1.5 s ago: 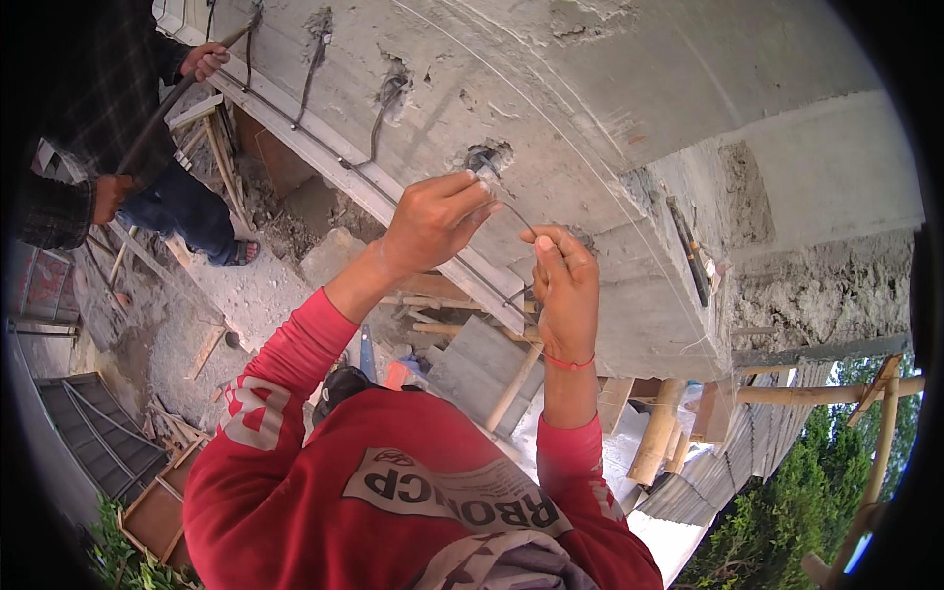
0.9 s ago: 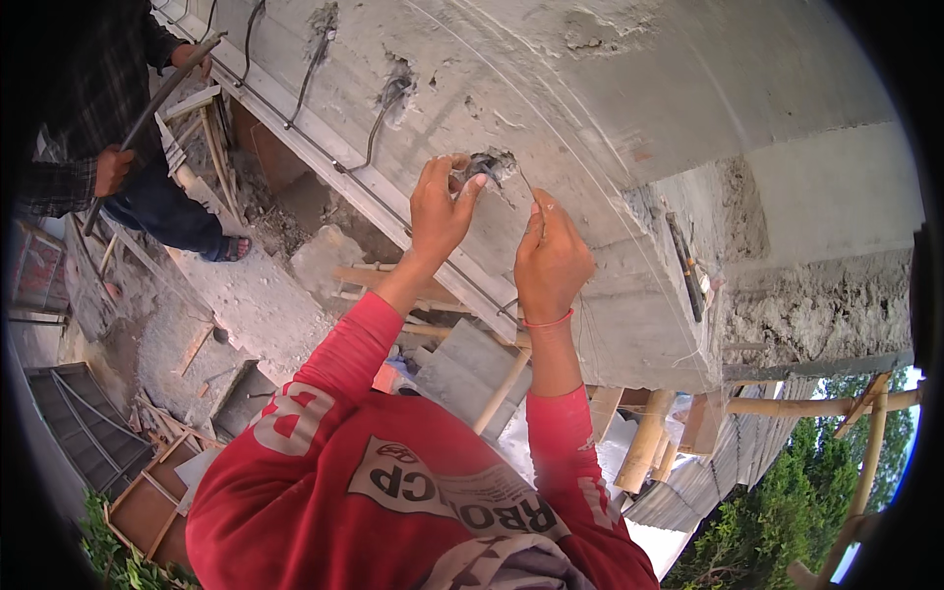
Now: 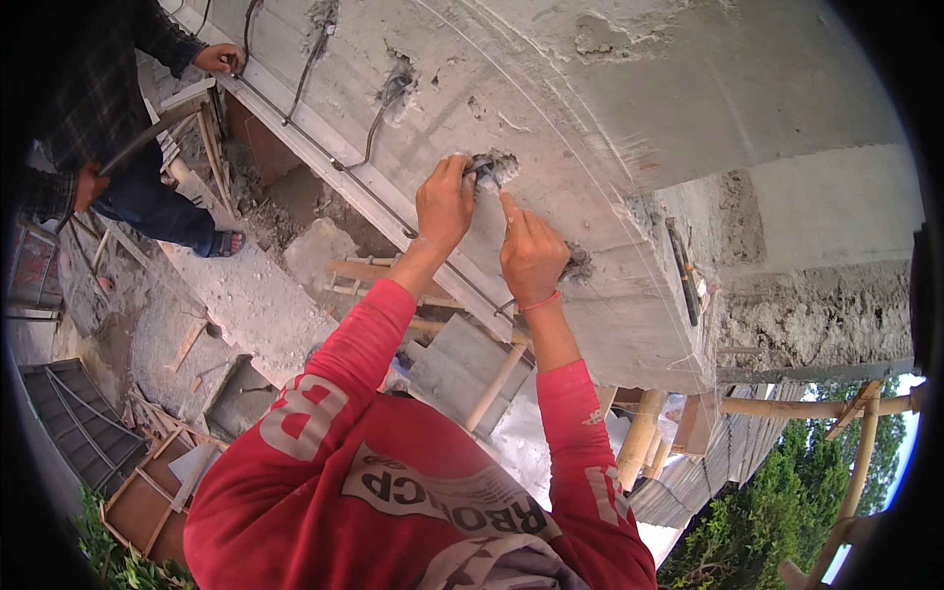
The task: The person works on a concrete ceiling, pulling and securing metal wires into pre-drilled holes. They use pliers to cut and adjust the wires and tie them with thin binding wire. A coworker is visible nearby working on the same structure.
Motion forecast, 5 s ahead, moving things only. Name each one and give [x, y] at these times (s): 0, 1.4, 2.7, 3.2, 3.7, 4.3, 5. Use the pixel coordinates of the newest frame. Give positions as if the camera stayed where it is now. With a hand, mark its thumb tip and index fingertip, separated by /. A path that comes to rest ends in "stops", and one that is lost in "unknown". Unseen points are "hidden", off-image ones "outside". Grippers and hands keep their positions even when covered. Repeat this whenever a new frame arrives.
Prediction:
thin binding wire: [499, 187] [497, 166] [504, 165] [496, 162] [497, 156] [502, 145] [495, 146]
right hand: [517, 220]/[506, 191] [508, 179]/[505, 168] [514, 175]/[513, 169] [508, 166]/[509, 170] [514, 162]/[514, 163] [513, 149]/[511, 143] [505, 144]/[496, 135]

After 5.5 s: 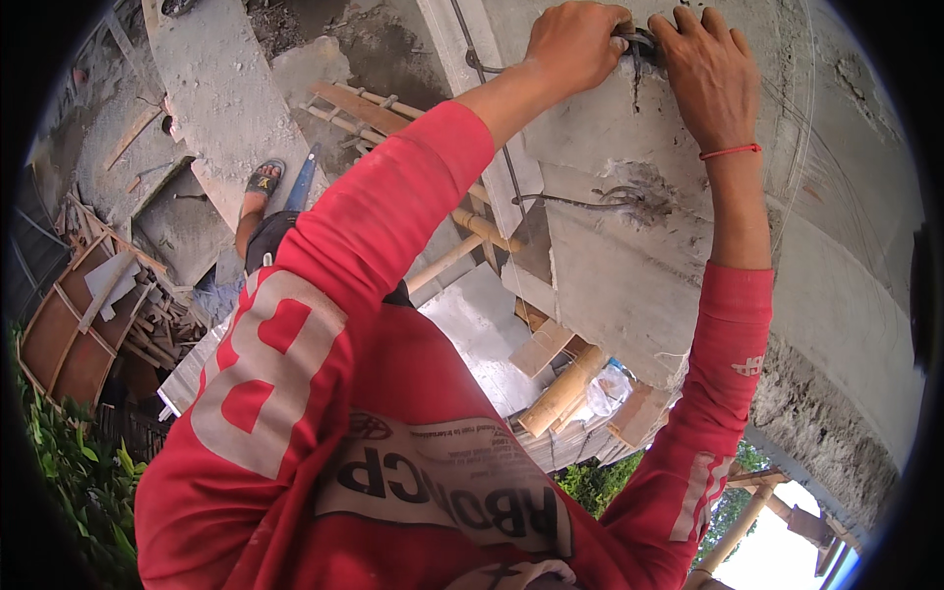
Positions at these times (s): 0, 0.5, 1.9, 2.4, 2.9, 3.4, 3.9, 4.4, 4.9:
thin binding wire: [653, 41] [664, 38] [655, 40] [715, 112] [665, 139] [670, 168] [641, 168] [599, 212] [568, 171]
left hand: [619, 39]/[620, 21] [612, 46]/[626, 29] [615, 46]/[618, 27] [621, 52]/[612, 31] [674, 82]/[675, 99] [652, 3]/[668, 18] outside [632, 25]/[642, 28] [577, 69]/[582, 85]
right hand: [657, 41]/[665, 36] [681, 42]/[681, 41] [667, 35]/[670, 37] [734, 125]/[730, 123] [676, 171]/[668, 155] [690, 222]/[721, 197] [633, 263]/[666, 221] [578, 256]/[567, 228] [573, 225]/[595, 188]

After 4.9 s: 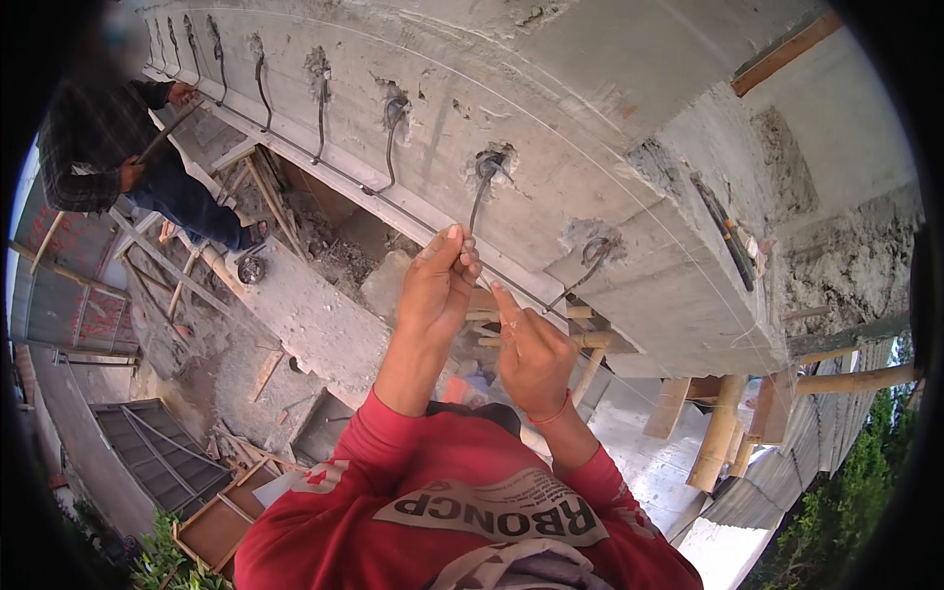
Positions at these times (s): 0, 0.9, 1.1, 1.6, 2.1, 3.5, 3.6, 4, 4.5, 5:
thin binding wire: [487, 285] [531, 172] [516, 157] [497, 133] hidden hidden hidden [509, 145] [513, 139] [502, 121]
left hand: [452, 227]/[465, 230] [493, 185]/[484, 170] [494, 182]/[487, 168] [495, 172]/[487, 161] [494, 162]/[491, 160] [487, 165]/[488, 153] [487, 163]/[488, 151] [487, 159]/[487, 147] [485, 158]/[486, 150] [494, 162]/[490, 152]
right hand: [507, 313]/[501, 283] [555, 202]/[541, 183] [544, 177]/[532, 167] [510, 115]/[516, 120] [508, 101]/[517, 108] [509, 119]/[510, 121] [514, 118]/[516, 121] [508, 117]/[512, 120] [502, 113]/[505, 111] [498, 108]/[511, 106]

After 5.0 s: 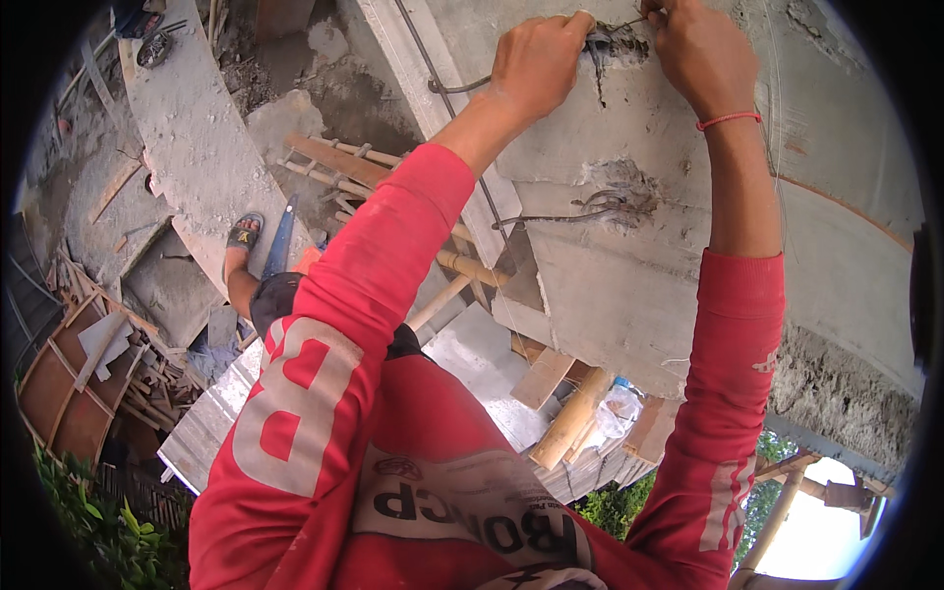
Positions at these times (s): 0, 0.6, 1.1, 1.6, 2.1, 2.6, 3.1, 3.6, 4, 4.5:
thin binding wire: [634, 21] [631, 40] [629, 50] [623, 43] [610, 44] [610, 45] [600, 46] [579, 37] [587, 23] [578, 42]
left hand: [573, 42]/[580, 31] [571, 66]/[578, 47] [567, 75]/[577, 53] [570, 75]/[577, 53] [568, 74]/[576, 47] [576, 75]/[576, 44] [582, 59]/[582, 47] [569, 42]/[572, 31] [585, 21]/[586, 14] [588, 29]/[594, 27]
right hand: [657, 10]/[661, 20] [652, 50]/[651, 42] [645, 52]/[646, 55] [638, 46]/[641, 49] [632, 55]/[638, 50] [622, 56]/[630, 58] [612, 55]/[617, 46] [591, 61]/[607, 37] [539, 72]/[598, 46] [550, 68]/[580, 51]

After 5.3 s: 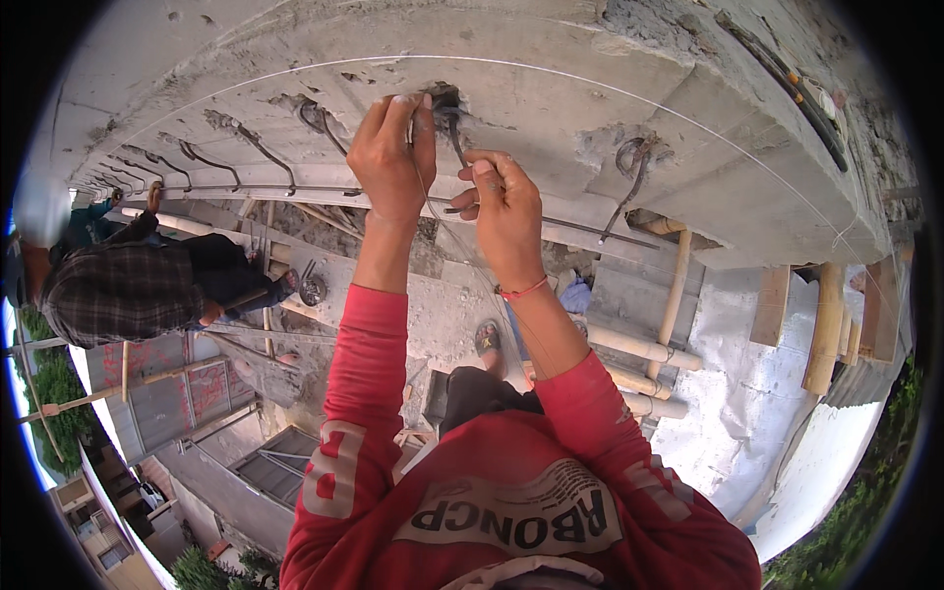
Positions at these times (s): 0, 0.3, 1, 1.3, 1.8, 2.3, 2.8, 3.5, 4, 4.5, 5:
thin binding wire: [429, 204] [438, 193] [442, 183] [455, 111] [455, 85] [457, 93] [463, 81] [437, 159] [488, 255] [530, 293] [524, 327]
left hand: [425, 103]/[421, 99] [430, 88]/[426, 84] [436, 88]/[433, 83] [446, 119]/[427, 106] [476, 134]/[454, 118] [503, 139]/[459, 115] [482, 138]/[454, 120] [371, 155]/[408, 139] [426, 209]/[442, 203] [480, 268]/[498, 258] [505, 302]/[507, 305]
right hand: [476, 161]/[464, 157] [462, 163]/[459, 150] [451, 181]/[451, 144] [466, 137]/[462, 92] [463, 96]/[470, 78] [460, 86]/[466, 75] [475, 76]/[473, 65] [451, 179]/[446, 163] [516, 272]/[508, 252] [556, 308]/[547, 283] [539, 339]/[529, 315]

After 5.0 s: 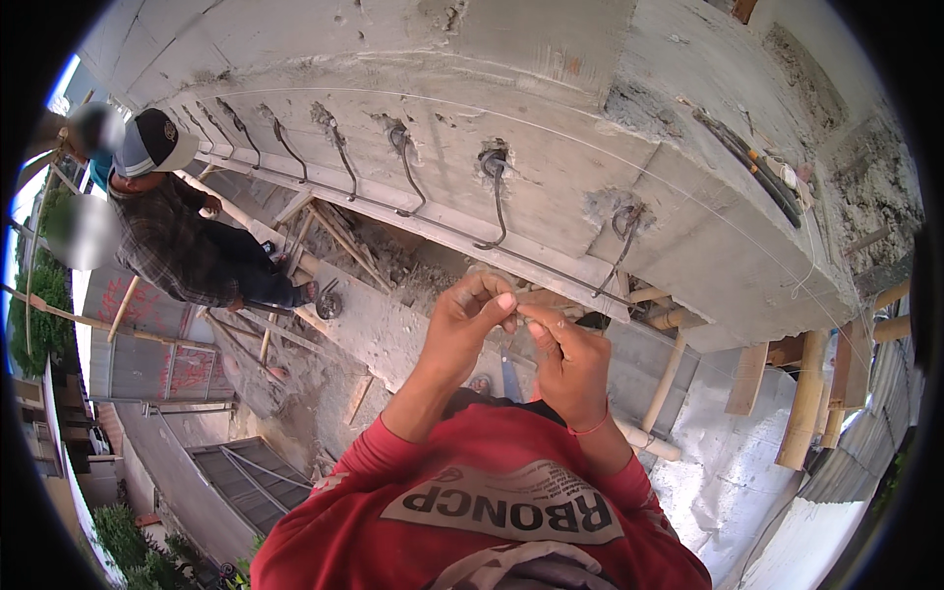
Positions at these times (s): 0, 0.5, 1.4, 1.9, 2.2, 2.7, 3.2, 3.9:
thin binding wire: [522, 316] [559, 313] [606, 315] [549, 282] [518, 266] [524, 250] [541, 175] [513, 152]
left hand: [511, 294]/[512, 301] [540, 299]/[533, 306] [566, 293]/[577, 302] [520, 260]/[531, 267] [500, 242]/[506, 254] [500, 214]/[499, 220] [496, 179]/[485, 165] [498, 181]/[491, 167]
right hand: [531, 326]/[528, 305] [586, 323]/[575, 307] [629, 323]/[614, 309] [568, 306]/[560, 287] [542, 297]/[532, 272] [543, 283]/[539, 256] [560, 204]/[555, 182] [530, 173]/[524, 158]

